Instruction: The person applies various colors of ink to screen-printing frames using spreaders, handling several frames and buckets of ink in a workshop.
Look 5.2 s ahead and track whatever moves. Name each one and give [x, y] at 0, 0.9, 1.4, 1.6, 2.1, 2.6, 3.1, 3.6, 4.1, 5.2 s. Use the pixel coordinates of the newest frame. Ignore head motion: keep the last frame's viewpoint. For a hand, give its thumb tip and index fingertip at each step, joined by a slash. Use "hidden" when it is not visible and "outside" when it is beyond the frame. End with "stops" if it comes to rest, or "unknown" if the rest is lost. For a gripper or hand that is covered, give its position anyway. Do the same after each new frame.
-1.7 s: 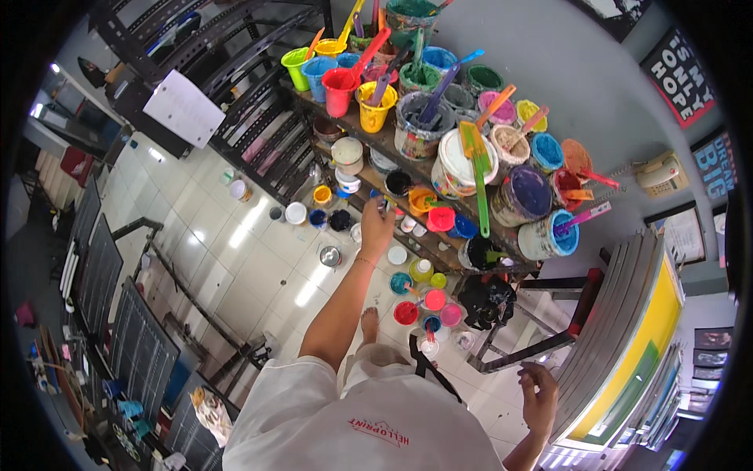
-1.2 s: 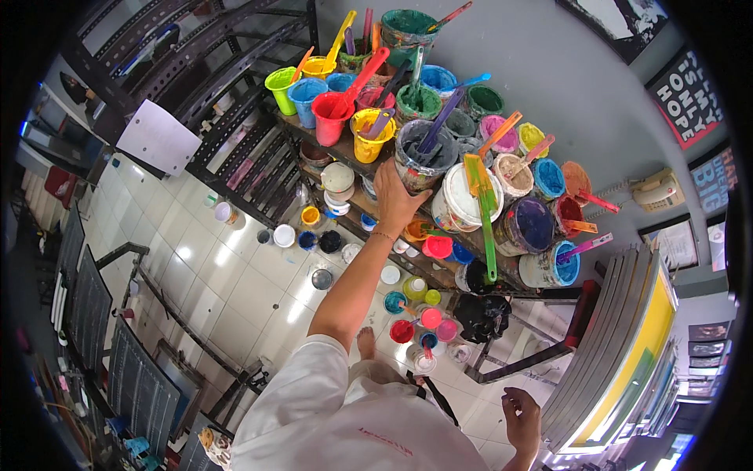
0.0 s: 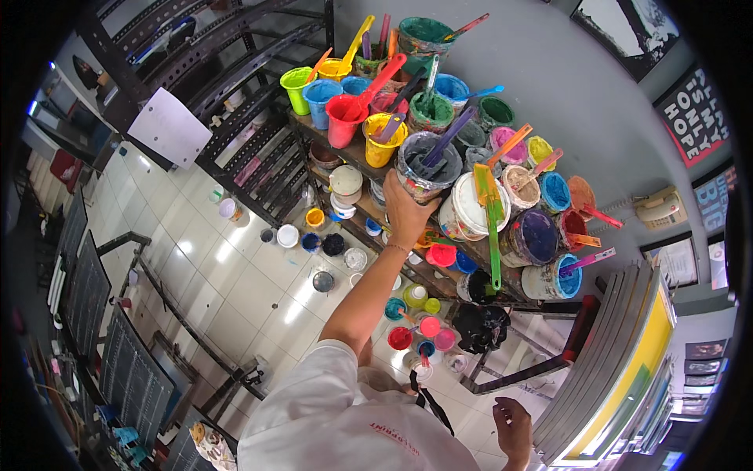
gray ink bucket: [427, 166] [402, 196] [497, 303] [547, 344] [604, 364] [613, 366] [618, 376] [617, 378] [633, 379] [634, 372]
purple spatula: [447, 138] [434, 169] [565, 315] [584, 377] [620, 438] [620, 460] [603, 462] [619, 428] [639, 415] [611, 465]
left hand: [436, 198]/[394, 166] [417, 226]/[378, 190] [492, 324]/[489, 279] [535, 361]/[553, 321] [584, 398]/[607, 368] [600, 406]/[615, 373] [601, 411]/[620, 387] [598, 410]/[627, 383] [616, 400]/[642, 379] [617, 400]/[640, 374]
right hand: [496, 410]/[498, 400] [492, 401]/[497, 386] [602, 345]/[622, 317] [600, 396]/[609, 393] [605, 462]/[618, 452] outside outside [602, 443]/[602, 440] [622, 435]/[622, 431] outside

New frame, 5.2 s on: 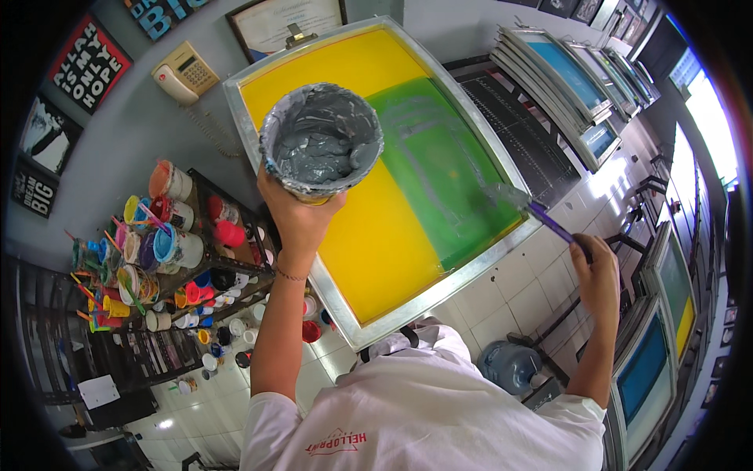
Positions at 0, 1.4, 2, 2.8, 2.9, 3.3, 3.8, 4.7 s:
gray ink bucket: [320, 141] [363, 126] [310, 137] [287, 162] [288, 162] [298, 159] [311, 150] [316, 149]
purple spatula: [537, 211] [458, 159] [542, 204] [492, 143] [494, 136] [468, 102] [446, 100] [527, 217]
left hand: [344, 186]/[278, 151] [364, 170]/[311, 124] [341, 179]/[283, 150] [331, 204]/[264, 178] [331, 204]/[265, 177] [341, 201]/[271, 174] [343, 192]/[280, 163] [348, 187]/[293, 160]
right hand: [574, 243]/[576, 238] [529, 170]/[519, 193] [582, 237]/[580, 233] [526, 171]/[527, 159] [535, 156]/[535, 144] [507, 90]/[500, 82] [493, 113]/[485, 107] [577, 230]/[573, 215]

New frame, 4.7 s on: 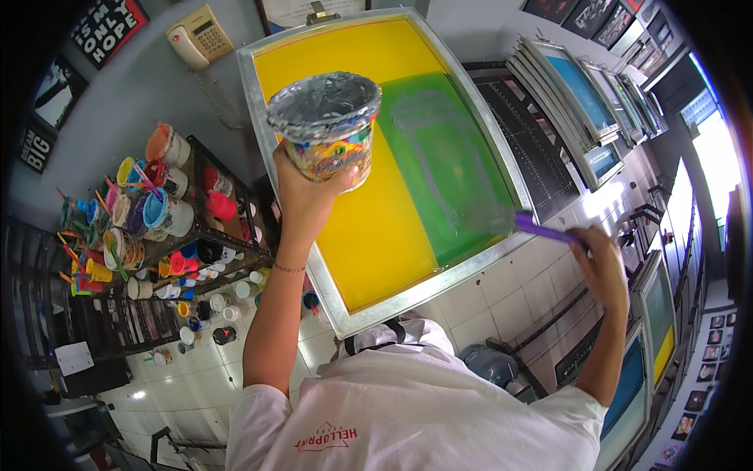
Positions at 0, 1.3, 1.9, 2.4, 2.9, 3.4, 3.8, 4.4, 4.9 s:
gray ink bucket: [326, 127] [298, 148] [300, 148] [305, 147] [365, 130] [361, 130] [330, 133] [281, 164] [273, 177]
purple spatula: [527, 224] [454, 111] [461, 117] [469, 109] [487, 113] [503, 200] [509, 242] [511, 163] [491, 118]
left hand: [353, 169]/[300, 135] [337, 199]/[275, 163] [339, 200]/[278, 163] [342, 199]/[281, 163] [370, 179]/[311, 130] [373, 179]/[307, 131] [362, 185]/[291, 147] [325, 214]/[268, 187] [321, 224]/[260, 201]
right hand: [575, 243]/[573, 228] [468, 127]/[479, 139] [479, 127]/[492, 139] [484, 124]/[495, 136] [553, 144]/[534, 165] [568, 218]/[553, 234] [547, 267]/[547, 256] [539, 183]/[542, 181] [526, 126]/[530, 124]

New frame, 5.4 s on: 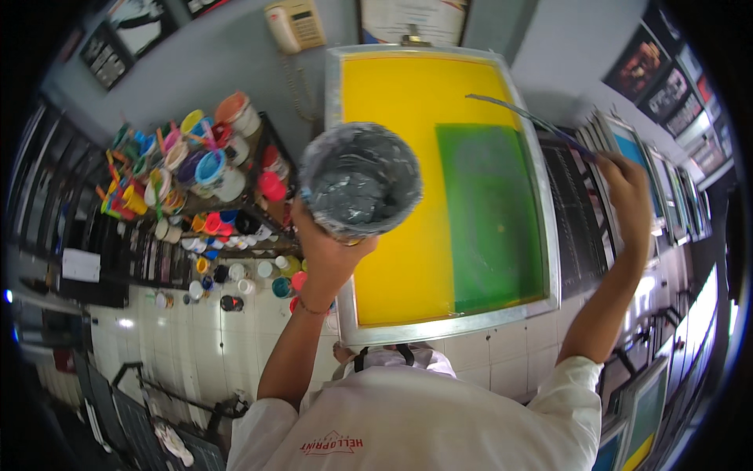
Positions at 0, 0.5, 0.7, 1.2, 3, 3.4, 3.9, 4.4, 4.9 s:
gray ink bucket: [359, 181] [305, 211] [231, 237] [141, 228] [145, 201] stops
purple spatula: [545, 125] [330, 214] [285, 210] [145, 197] hidden hidden hidden hidden hidden
yellow screen frame with gray ink: [438, 191] [438, 191] [438, 191] [438, 191] [433, 178] [432, 191] [175, 358] outside outside
left hand: [375, 232]/[314, 186] [329, 252]/[258, 215] [267, 263]/[215, 243] [162, 225]/[142, 240] [357, 271]/[344, 254] [351, 269]/[341, 256] [241, 456]/[229, 442] outside outside
right hand: [601, 162]/[595, 158] [364, 208]/[362, 166] [310, 213]/[320, 141] [323, 276]/[352, 236] [561, 243]/[556, 253] [572, 225]/[575, 222] [278, 175]/[286, 161] [217, 456]/[221, 446] outside

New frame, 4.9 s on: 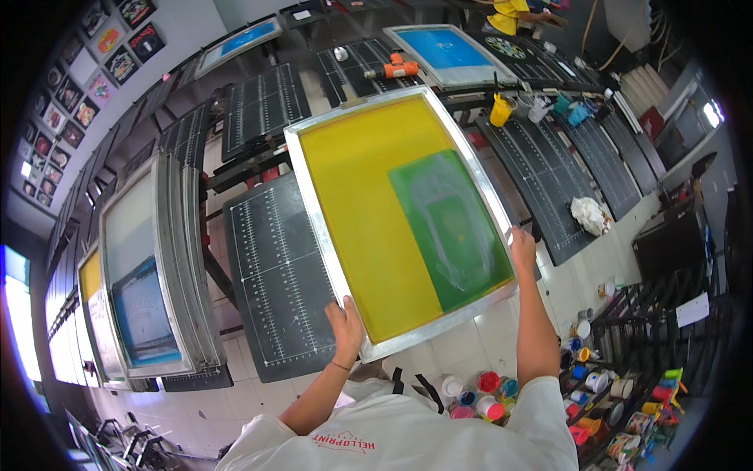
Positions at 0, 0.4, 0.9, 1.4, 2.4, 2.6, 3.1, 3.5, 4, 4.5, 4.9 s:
yellow screen frame with gray ink: [398, 218] [405, 221] [507, 302] stops
left hand: [347, 299]/[342, 303] [340, 300]/[333, 298] [511, 317]/[511, 310] outside outside outside outside outside outside outside outside
right hand: [515, 227]/[512, 240] [515, 230]/[513, 235] [532, 441]/[531, 433] outside outside outside outside outside outside outside outside

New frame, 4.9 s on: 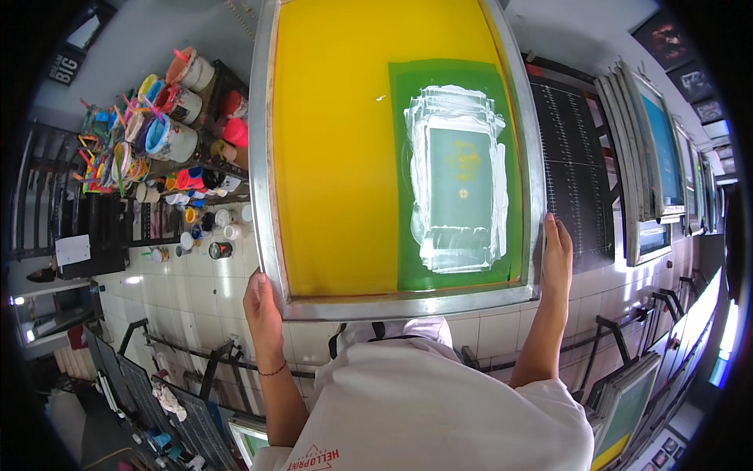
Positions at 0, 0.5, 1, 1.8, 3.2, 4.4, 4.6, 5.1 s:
yellow screen frame with white ink: [397, 155] [486, 173] [620, 297] [382, 146] [396, 153] hidden hidden hidden
left hand: [258, 275]/[272, 274] [349, 275]/[334, 249] [505, 314]/[487, 261] [281, 260]/[275, 251] [260, 280]/[261, 272] [177, 333]/[185, 334] [171, 332]/[178, 332] [151, 315]/[158, 318]
right hand: [552, 215]/[545, 218] [625, 280]/[615, 275] [624, 420]/[617, 413] [560, 207]/[548, 211] [571, 201]/[567, 186] [85, 287]/[85, 293] [132, 310]/[137, 312] [125, 290]/[128, 292]

